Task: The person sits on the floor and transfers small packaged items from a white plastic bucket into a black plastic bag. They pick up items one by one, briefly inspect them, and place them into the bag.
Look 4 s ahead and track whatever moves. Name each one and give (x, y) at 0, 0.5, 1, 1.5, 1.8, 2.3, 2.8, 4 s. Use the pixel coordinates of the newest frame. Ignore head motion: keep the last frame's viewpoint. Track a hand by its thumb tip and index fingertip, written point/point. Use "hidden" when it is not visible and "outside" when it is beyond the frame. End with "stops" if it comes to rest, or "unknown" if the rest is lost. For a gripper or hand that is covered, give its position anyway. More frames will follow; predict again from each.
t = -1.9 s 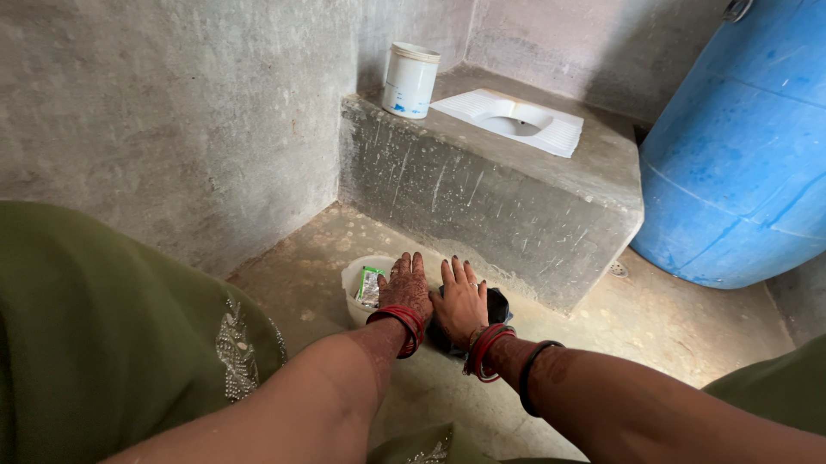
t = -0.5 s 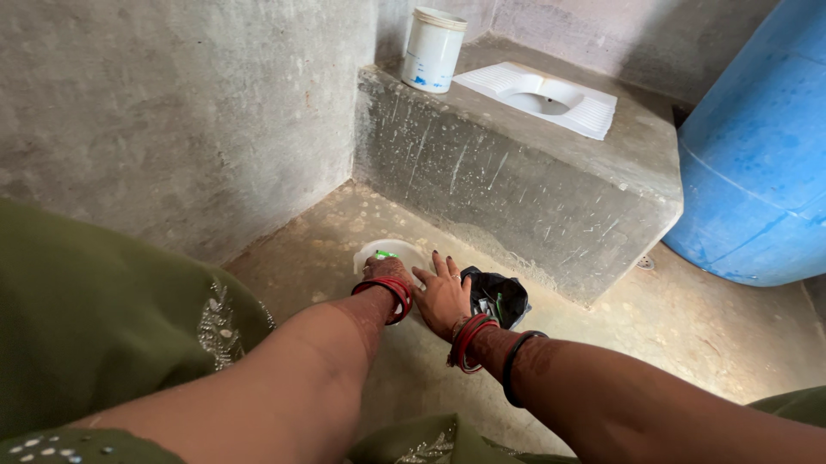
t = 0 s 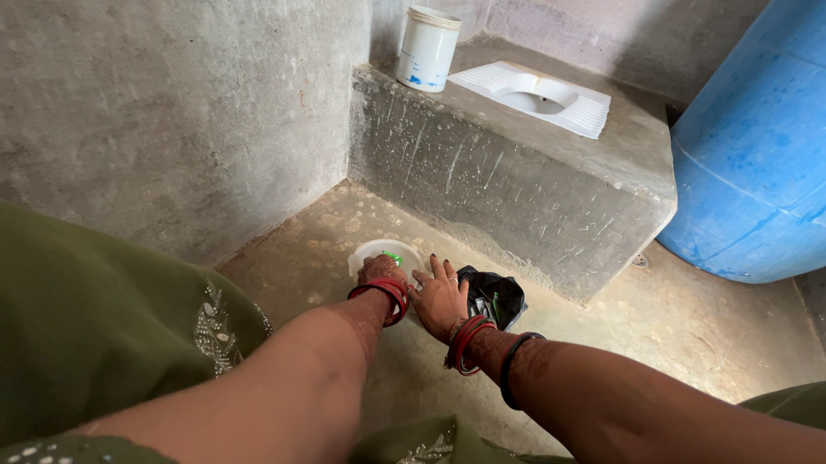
green sachet: (391, 259) (390, 251) (391, 251) (398, 252) (423, 271) (448, 274) (463, 277) (493, 283)
left hand: (406, 283)/(384, 271) (406, 288)/(388, 281) (410, 283)/(394, 280) (416, 270)/(404, 270) (423, 272)/(413, 274) (438, 271)/(438, 275) (450, 272)/(450, 274) (474, 276)/(477, 280)
right hand: (409, 289)/(414, 272) (412, 294)/(418, 271) (417, 296)/(428, 273) (431, 297)/(439, 276) (444, 282)/(456, 273) (470, 288)/(461, 289) (495, 324)/(475, 288) (511, 300)/(493, 297)

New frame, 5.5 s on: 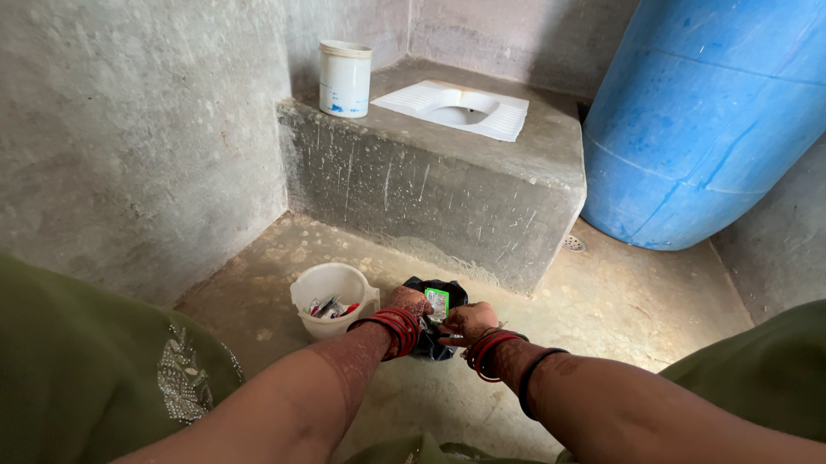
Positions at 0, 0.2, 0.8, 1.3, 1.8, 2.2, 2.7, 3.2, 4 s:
left hand: (433, 309)/(423, 313) (438, 308)/(426, 309) (442, 304)/(423, 311) (439, 304)/(425, 306) (423, 306)/(431, 280) (416, 295)/(420, 265) (417, 289)/(414, 261) (399, 294)/(390, 256) (382, 296)/(375, 259)
right hand: (445, 317)/(443, 317) (440, 319)/(439, 322) (440, 327)/(444, 320) (437, 305)/(443, 299) (440, 302)/(440, 289) (430, 289)/(444, 268) (423, 286)/(439, 261) (413, 283)/(441, 249) (385, 293)/(402, 259)

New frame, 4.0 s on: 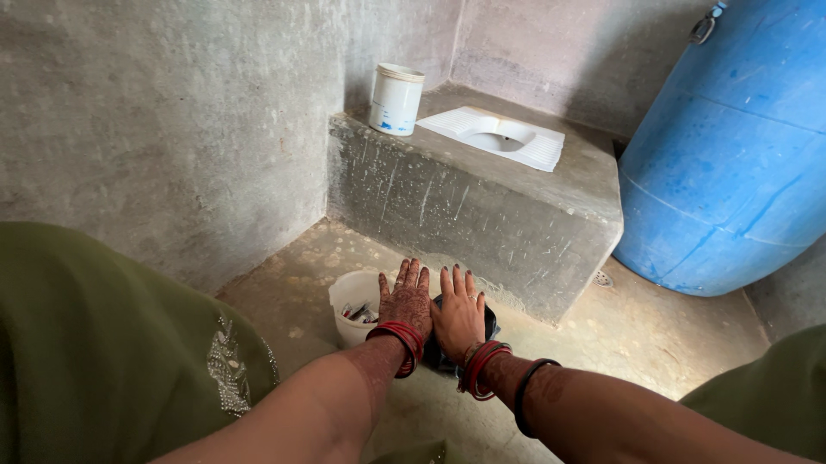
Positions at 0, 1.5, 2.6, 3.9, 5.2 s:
left hand: (427, 302)/(422, 267) (373, 308)/(365, 298) (384, 311)/(379, 294) (389, 319)/(395, 283) (399, 301)/(396, 287)
right hand: (429, 300)/(447, 270) (380, 306)/(388, 278) (388, 295)/(388, 281) (414, 284)/(406, 282) (423, 295)/(424, 287)

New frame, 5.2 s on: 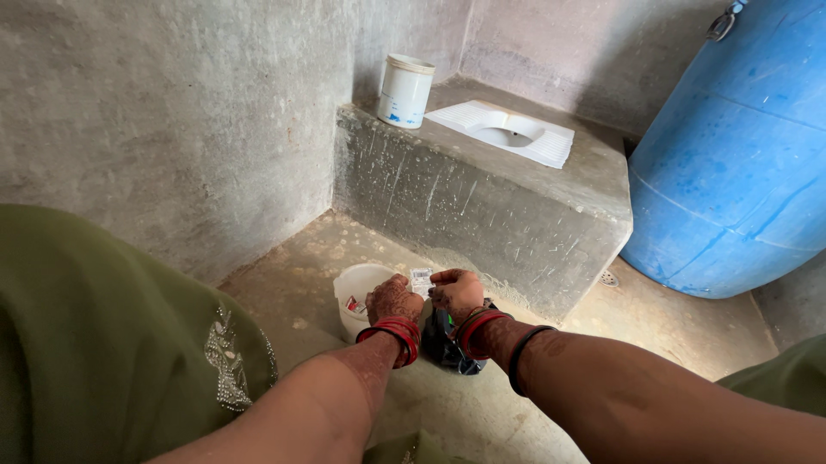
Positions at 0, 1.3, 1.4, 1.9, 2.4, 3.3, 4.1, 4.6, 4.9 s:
silver-white sachet: (421, 281) (471, 288) (473, 286) (483, 283) (491, 290) (493, 294) (499, 304) (500, 308) (489, 312)
left hand: (409, 296)/(406, 282) (460, 296)/(457, 292) (462, 294)/(457, 283) (477, 290)/(466, 278) (471, 292)/(473, 281) (477, 300)/(479, 289) (493, 317)/(482, 302) (491, 319)/(479, 303) (485, 325)/(482, 323)
right hand: (433, 290)/(433, 283) (482, 293)/(479, 295) (488, 294)/(483, 295) (497, 291)/(491, 294) (502, 298)/(496, 300) (504, 304)/(500, 306) (510, 318)/(500, 316) (513, 324)/(503, 323) (501, 325)/(492, 323)

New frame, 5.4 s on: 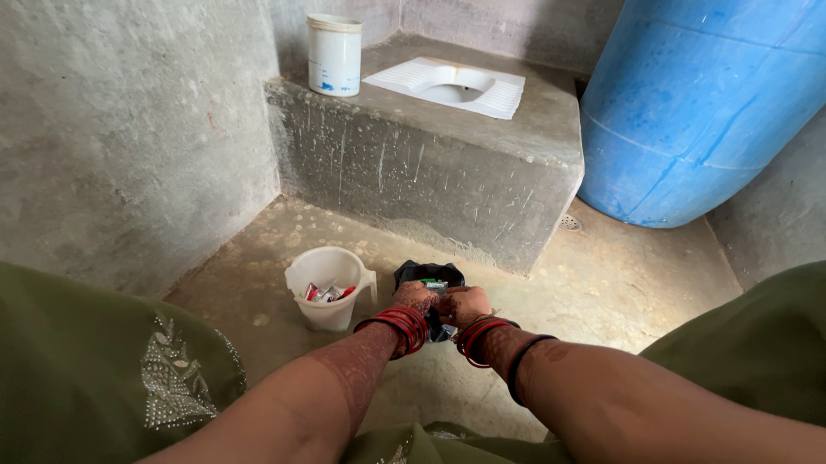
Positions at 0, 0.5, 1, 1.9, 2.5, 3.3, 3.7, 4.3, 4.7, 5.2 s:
left hand: (440, 300)/(429, 300) (439, 298)/(428, 299) (439, 295)/(430, 271) (431, 293)/(429, 265) (431, 289)/(427, 253) (421, 283)/(415, 237) (414, 287)/(406, 237) (394, 279)/(381, 235) (376, 280)/(363, 240) (358, 286)/(341, 252)
right hand: (449, 316)/(447, 308) (444, 297)/(440, 292) (446, 287)/(439, 280) (445, 285)/(447, 277) (440, 279)/(445, 261) (426, 280)/(447, 232) (426, 279)/(450, 231) (400, 280)/(419, 237) (381, 280)/(399, 237) (364, 283)/(373, 250)

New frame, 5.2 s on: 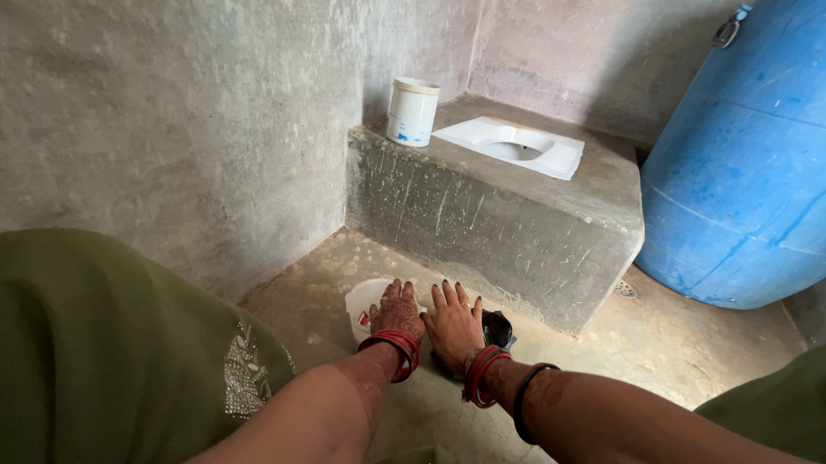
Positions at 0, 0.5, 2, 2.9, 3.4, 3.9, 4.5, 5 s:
left hand: (420, 316)/(407, 282) (398, 321)/(392, 308) (394, 324)/(388, 321) (404, 314)/(393, 303) (414, 288)/(409, 289) (424, 288)/(423, 279) (426, 293)/(422, 282) (422, 297)/(424, 306)
right hand: (426, 314)/(437, 285) (415, 318)/(419, 297) (405, 322)/(411, 299) (407, 316)/(411, 299) (430, 298)/(433, 294) (427, 306)/(430, 300) (436, 306)/(433, 309) (452, 305)/(442, 305)

